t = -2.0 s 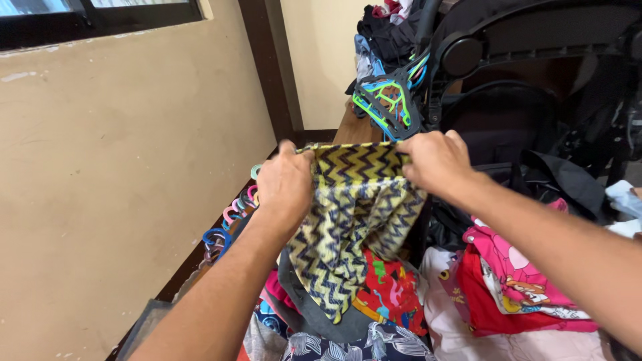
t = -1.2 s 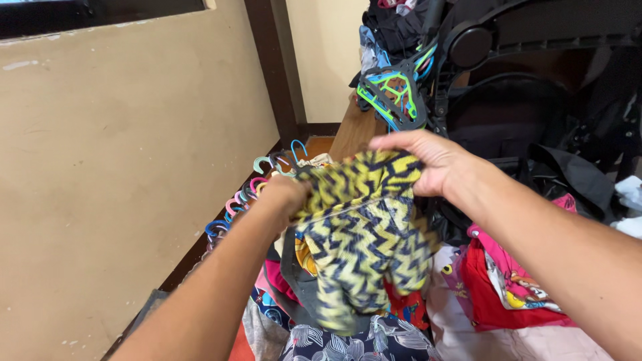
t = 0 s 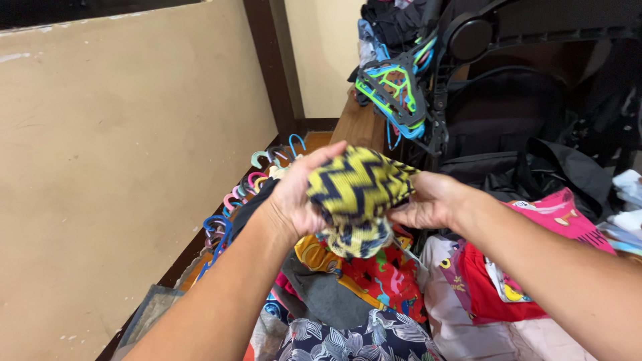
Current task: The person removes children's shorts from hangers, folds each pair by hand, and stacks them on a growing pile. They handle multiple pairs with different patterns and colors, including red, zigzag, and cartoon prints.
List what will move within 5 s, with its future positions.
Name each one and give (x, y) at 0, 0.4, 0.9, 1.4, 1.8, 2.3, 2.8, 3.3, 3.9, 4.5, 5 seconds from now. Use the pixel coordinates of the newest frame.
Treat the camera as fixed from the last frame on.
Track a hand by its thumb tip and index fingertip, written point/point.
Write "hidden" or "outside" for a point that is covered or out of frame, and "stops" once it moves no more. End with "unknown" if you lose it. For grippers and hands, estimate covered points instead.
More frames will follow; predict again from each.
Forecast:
yellow and black zigzag shorts: (356, 196) (368, 190) (385, 215) (344, 173) (350, 185) (370, 211) (380, 223) (353, 219) (403, 222) (411, 240) (403, 237)
left hand: (339, 148)/(370, 168) (326, 178)/(346, 179) (336, 271)/(313, 233) (309, 182)/(311, 179) (307, 220)/(308, 212) (328, 249)/(315, 242) (322, 193)/(322, 166) (299, 183)/(305, 185) (365, 180)/(357, 156) (344, 175)/(342, 174) (382, 202)/(365, 208)
right hand: (395, 177)/(377, 183) (403, 159)/(379, 176) (406, 137)/(396, 148) (393, 203)/(418, 208) (415, 211)/(415, 194) (426, 210)/(431, 207) (393, 203)/(406, 187) (407, 212)/(414, 200) (461, 160)/(448, 158) (447, 177)/(442, 191) (453, 177)/(449, 174)

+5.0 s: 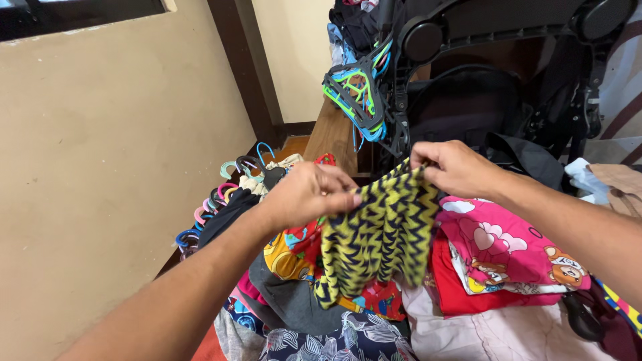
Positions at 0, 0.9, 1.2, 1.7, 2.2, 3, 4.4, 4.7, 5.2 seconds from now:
yellow and black zigzag shorts: (379, 236) (379, 236) (378, 230) (388, 227) (428, 184) (470, 217) (443, 190) (398, 203) (425, 209)
pink teddy bear print garment: (504, 243) (504, 243) (504, 243) (504, 243) (504, 243) (504, 243) (504, 243) (504, 243) (541, 183)
left hand: (353, 204)/(339, 210) (333, 200)/(359, 187) (353, 161)/(359, 174) (360, 190)/(390, 162) (361, 139)/(360, 140) (388, 193)/(385, 176) (398, 192)/(410, 187) (365, 196)/(371, 197) (383, 203)/(400, 195)
right hand: (425, 172)/(421, 169) (413, 169)/(402, 168) (378, 179)/(374, 163) (397, 183)/(389, 171) (446, 126)/(427, 143) (478, 202)/(450, 170) (483, 205)/(468, 180) (479, 280)/(465, 229) (558, 170)/(534, 172)

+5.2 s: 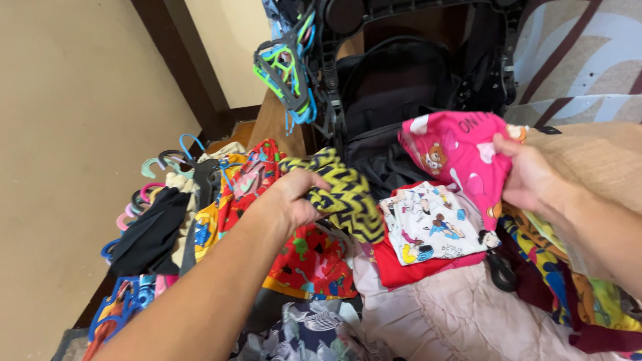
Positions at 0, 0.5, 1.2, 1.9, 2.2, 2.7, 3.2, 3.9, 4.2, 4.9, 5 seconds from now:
yellow and black zigzag shorts: (343, 196) (450, 196) (377, 247) stops
pink teddy bear print garment: (459, 155) (531, 91) (417, 205) (333, 210) stops
red dinosaur print pants: (301, 256) (301, 256) (301, 256) (282, 220) (252, 201) (161, 209) (160, 183) (160, 167) (144, 219) (129, 235) (148, 224)
blue wire hanger: (216, 170) (216, 170) (216, 170) (222, 158) (214, 124) (147, 74) (101, 63) (61, 86) (152, 82) (241, 96) (252, 90)
left hand: (330, 185)/(348, 176) (400, 201)/(406, 201) (353, 211)/(337, 196) (244, 196)/(236, 201) (193, 190)/(200, 195) (40, 168)/(81, 170) (77, 151)/(111, 151) (32, 162)/(71, 181) (68, 155)/(87, 182) (38, 140)/(67, 164) (27, 140)/(64, 171)
right hand: (493, 136)/(473, 140) (516, 92)/(505, 90) (403, 242)/(402, 185) (329, 204)/(315, 171) (312, 182)/(315, 153) (268, 137)/(279, 93) (190, 227)/(175, 203) (261, 149)/(268, 136) (236, 114)/(236, 71) (234, 90)/(230, 101) (249, 89)/(243, 98)

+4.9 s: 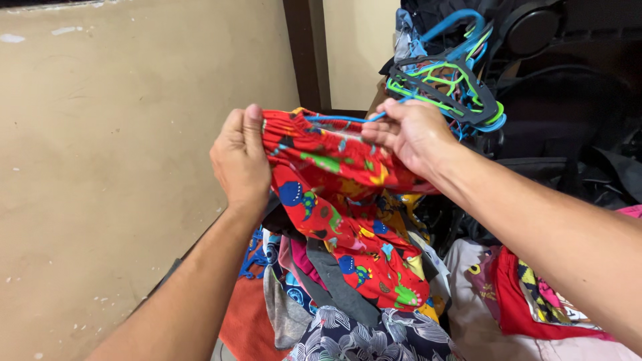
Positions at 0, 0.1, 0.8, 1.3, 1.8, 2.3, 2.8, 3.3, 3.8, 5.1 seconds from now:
red dinosaur print pants: (336, 201) (338, 196) (359, 237) (358, 228) (354, 234) (357, 239) (360, 232) (368, 219) (357, 223) (453, 215)
blue wire hanger: (401, 105) (408, 101) (338, 83) (275, 139) (331, 125) (451, 77) (446, 69) (460, 83) stops
left hand: (257, 108)/(260, 132) (244, 107)/(252, 137) (341, 127)/(340, 153) (288, 98)/(306, 133) (312, 110)/(326, 142) (355, 168)/(354, 160) (362, 151)/(363, 140) (358, 123)/(365, 107) (366, 125)/(359, 106) (434, 176)/(423, 160)
right hand: (390, 99)/(383, 107) (399, 100)/(390, 107) (388, 93)/(380, 97) (393, 170)/(389, 179) (430, 132)/(419, 150) (497, 85)/(485, 95) (477, 87)/(468, 95) (440, 155)/(462, 125) (411, 220)/(404, 219) (590, 162)/(590, 182)

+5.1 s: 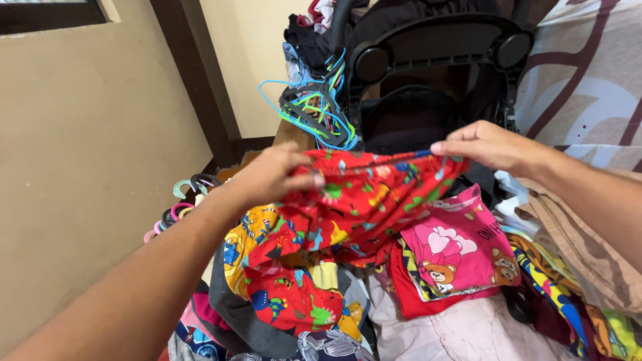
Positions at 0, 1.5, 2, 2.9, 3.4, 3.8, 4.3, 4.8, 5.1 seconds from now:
red dinosaur print pants: (346, 216) (335, 221) (334, 215) (340, 202) (366, 170) (341, 197) (370, 168) (400, 188) (393, 231)
left hand: (319, 184)/(310, 171) (315, 192)/(325, 187) (325, 177)/(345, 174) (357, 99)/(344, 99) (318, 71)/(305, 78) (286, 88)/(280, 96) (237, 112)/(235, 110) (271, 154)/(275, 154) (280, 179)/(283, 173)
right hand: (437, 150)/(442, 166) (397, 147)/(393, 145) (380, 158)/(387, 160) (354, 225)/(363, 210) (414, 159)/(409, 158) (371, 242)/(361, 225) (442, 160)/(436, 158) (461, 189)/(472, 185) (468, 224)/(472, 224)

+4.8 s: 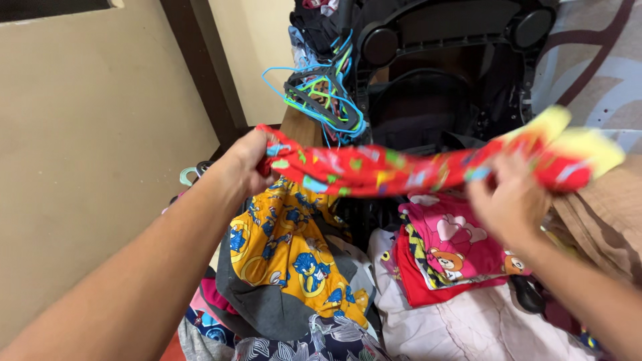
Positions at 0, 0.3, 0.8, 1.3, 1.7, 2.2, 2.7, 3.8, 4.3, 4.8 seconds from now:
red dinosaur print pants: (411, 172) (404, 217) (401, 219) (409, 212) (410, 218) (386, 232) (389, 228) (431, 233) stops
left hand: (279, 139)/(283, 138) (288, 165)/(291, 159) (287, 183)/(296, 157) (284, 186)/(289, 163) (291, 185)/(290, 156) (349, 179)/(350, 156) (354, 175)/(356, 149) (429, 163)/(425, 147) (387, 212)/(389, 194) (403, 214)/(393, 175)
right hand: (476, 173)/(487, 169) (482, 210)/(485, 210) (504, 167)/(502, 164) (523, 206)/(532, 201) (521, 186)/(534, 174) (374, 199)/(371, 184) (380, 170)/(366, 159) (483, 160)/(446, 179) (463, 210)/(464, 210) (441, 204)/(447, 181)

